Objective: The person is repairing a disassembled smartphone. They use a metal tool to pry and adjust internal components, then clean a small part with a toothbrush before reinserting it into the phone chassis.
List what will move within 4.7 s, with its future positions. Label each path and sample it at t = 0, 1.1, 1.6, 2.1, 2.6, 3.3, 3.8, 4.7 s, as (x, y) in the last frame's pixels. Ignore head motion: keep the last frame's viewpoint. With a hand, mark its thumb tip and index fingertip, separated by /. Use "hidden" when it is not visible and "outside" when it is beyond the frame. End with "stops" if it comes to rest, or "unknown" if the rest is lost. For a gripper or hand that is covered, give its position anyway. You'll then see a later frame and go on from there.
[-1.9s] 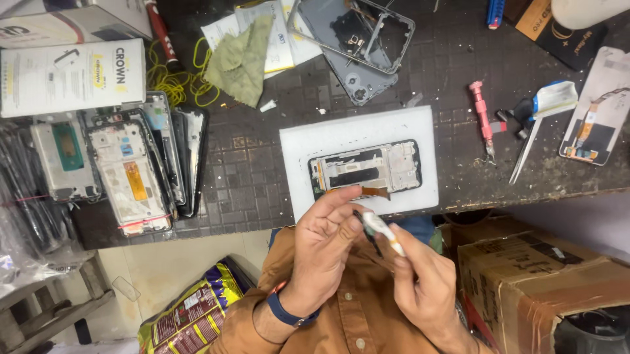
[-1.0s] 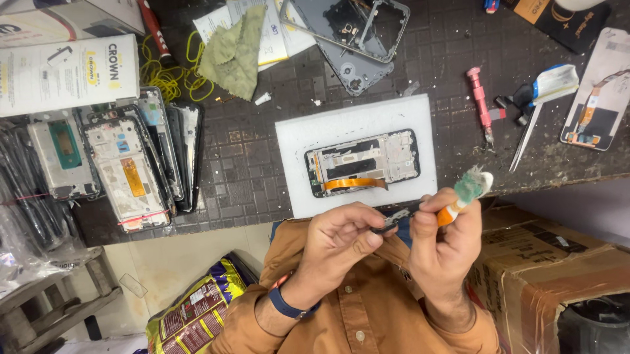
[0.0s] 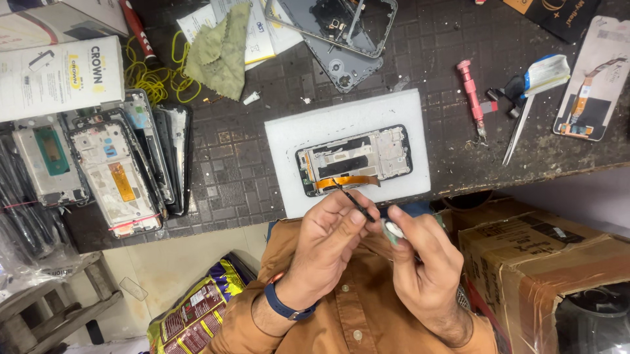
white and orange toothbrush: (411, 250) (400, 231) (395, 216) (394, 215) (394, 219) (389, 221) (378, 217) (401, 169)
small flat black phone part: (354, 202) (356, 193) (347, 182) (352, 191) (342, 197) (341, 197) (334, 195) (309, 189)
left hand: (358, 214)/(366, 206) (357, 210)/(363, 199) (350, 197)/(360, 186) (351, 208)/(365, 201) (348, 209)/(355, 200) (347, 209)/(354, 199) (342, 206)/(346, 203) (319, 200)/(322, 194)
right hand: (397, 231)/(398, 209) (403, 229)/(391, 193) (393, 218)/(381, 184) (380, 207)/(379, 191) (382, 215)/(384, 190) (379, 217)/(379, 192) (371, 214)/(368, 190) (393, 167)/(377, 145)

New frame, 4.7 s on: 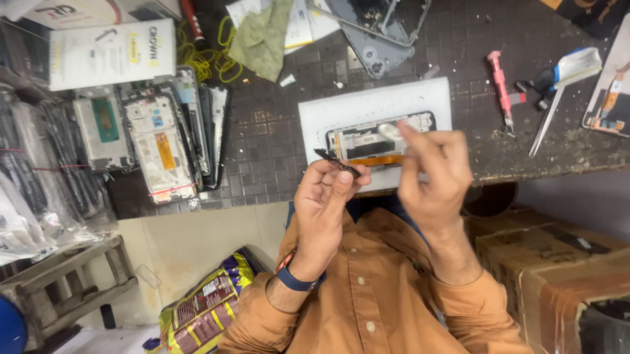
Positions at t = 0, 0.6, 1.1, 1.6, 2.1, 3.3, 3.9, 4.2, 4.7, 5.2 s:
small flat black phone part: (337, 163) (339, 119) (361, 120) (348, 126) (354, 124) (355, 130) (353, 130) (350, 132) stops
left hand: (345, 174)/(348, 170) (335, 137)/(349, 126) (364, 144)/(373, 116) (351, 136)/(362, 130) (358, 138)/(368, 128) (359, 140)/(362, 129) (358, 141)/(360, 131) (357, 141)/(358, 136) stops
right hand: (416, 149)/(403, 124) (401, 148)/(394, 135) (412, 134)/(401, 126) (401, 135)/(393, 122) (398, 136)/(387, 126) (399, 139)/(386, 130) (400, 143)/(385, 134) (396, 142)/(383, 137) stops

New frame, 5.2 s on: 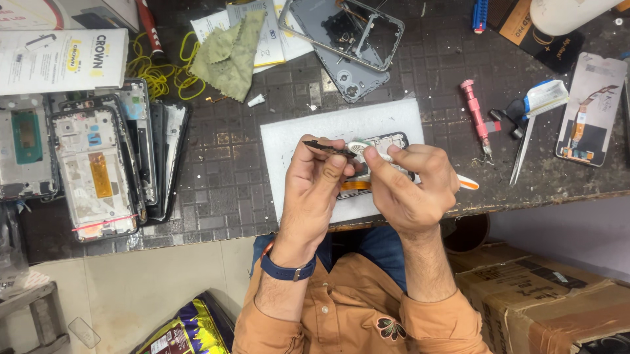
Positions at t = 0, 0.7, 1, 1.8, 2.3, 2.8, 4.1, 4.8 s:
right hand: (380, 155)/(368, 151) (378, 153)/(370, 150) (377, 153)/(371, 151) (377, 151)/(371, 150) (376, 154)/(374, 151) (378, 153)/(374, 150) (378, 156)/(374, 156) (395, 143)/(388, 132)

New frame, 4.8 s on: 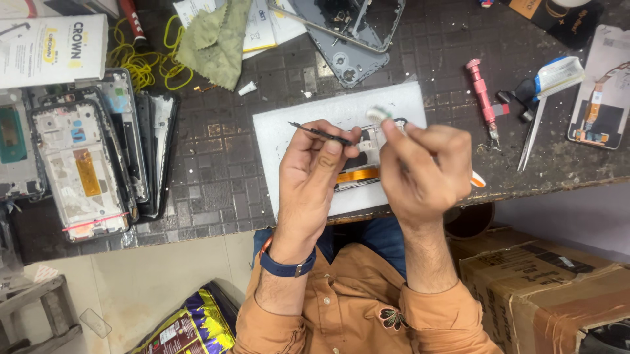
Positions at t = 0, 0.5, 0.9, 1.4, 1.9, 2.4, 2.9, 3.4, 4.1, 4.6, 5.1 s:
white and orange toothbrush: (425, 148) (459, 61) stops
small flat black phone part: (323, 134) (325, 129) (327, 125) (331, 123) (335, 140) (340, 142) (335, 136) (345, 132) (346, 130) (354, 128) (348, 134)
metal tweezers: (532, 136) (537, 125) (540, 119) (503, 140) (448, 172) (438, 189) (405, 214) (414, 215) (410, 209) (403, 209) (393, 209)
left hand: (335, 144)/(338, 133) (339, 145)/(339, 137) (332, 142)/(339, 134) (337, 145)/(346, 126) (345, 146)/(354, 143) (347, 146)/(358, 144) (344, 151)/(353, 146) (337, 147)/(355, 139) (337, 147)/(355, 135) (346, 146)/(363, 133) (348, 152)/(359, 146)
right hand: (395, 131)/(387, 120) (511, 88)/(538, 54) (536, 147)/(553, 130) (628, 159)/(625, 146) (403, 161)/(418, 149) (387, 164)/(403, 158) (364, 167)/(378, 174) (371, 176)/(387, 180) (366, 170)/(384, 174) (368, 163)/(381, 172) (373, 169)/(383, 181)

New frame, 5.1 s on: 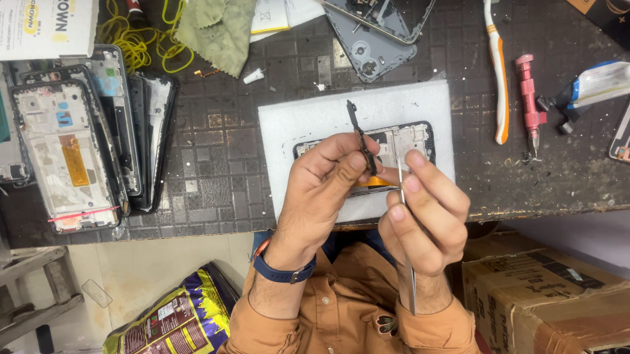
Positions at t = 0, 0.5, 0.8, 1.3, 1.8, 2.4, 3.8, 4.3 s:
small flat black phone part: (361, 138) (359, 136) (360, 136) (361, 136) (351, 136) (324, 199) (296, 178) (295, 177)
metal tweezers: (407, 236) (401, 237) (404, 236) (464, 248) (507, 115) (523, 100) stops
left hand: (360, 159)/(372, 151) (359, 158)/(371, 150) (358, 158)/(373, 148) (357, 158)/(373, 150) (336, 157)/(361, 136) (293, 204)/(314, 196) (286, 183)/(279, 159) (285, 184)/(280, 160)
right hand: (386, 186)/(398, 204) (368, 191)/(389, 205) (368, 190)/(389, 203) (414, 195)/(445, 194) (513, 135)/(515, 127) (379, 274)/(414, 220) (302, 195)/(310, 180) (300, 196)/(309, 181)

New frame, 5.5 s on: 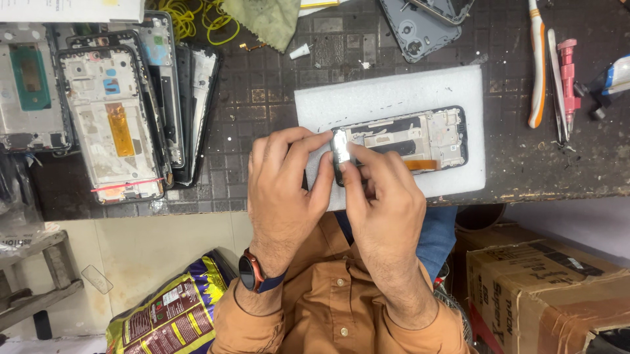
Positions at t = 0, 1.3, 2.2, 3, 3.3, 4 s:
left hand: (326, 157)/(324, 134) (328, 159)/(327, 144) (322, 169)/(331, 130) (334, 168)/(327, 144) (346, 176)/(327, 140) (345, 176)/(329, 133)
right hand: (346, 167)/(352, 145) (343, 167)/(348, 147) (333, 209)/(347, 176) (332, 217)/(351, 190) (334, 215)/(351, 190) (337, 212)/(346, 192)

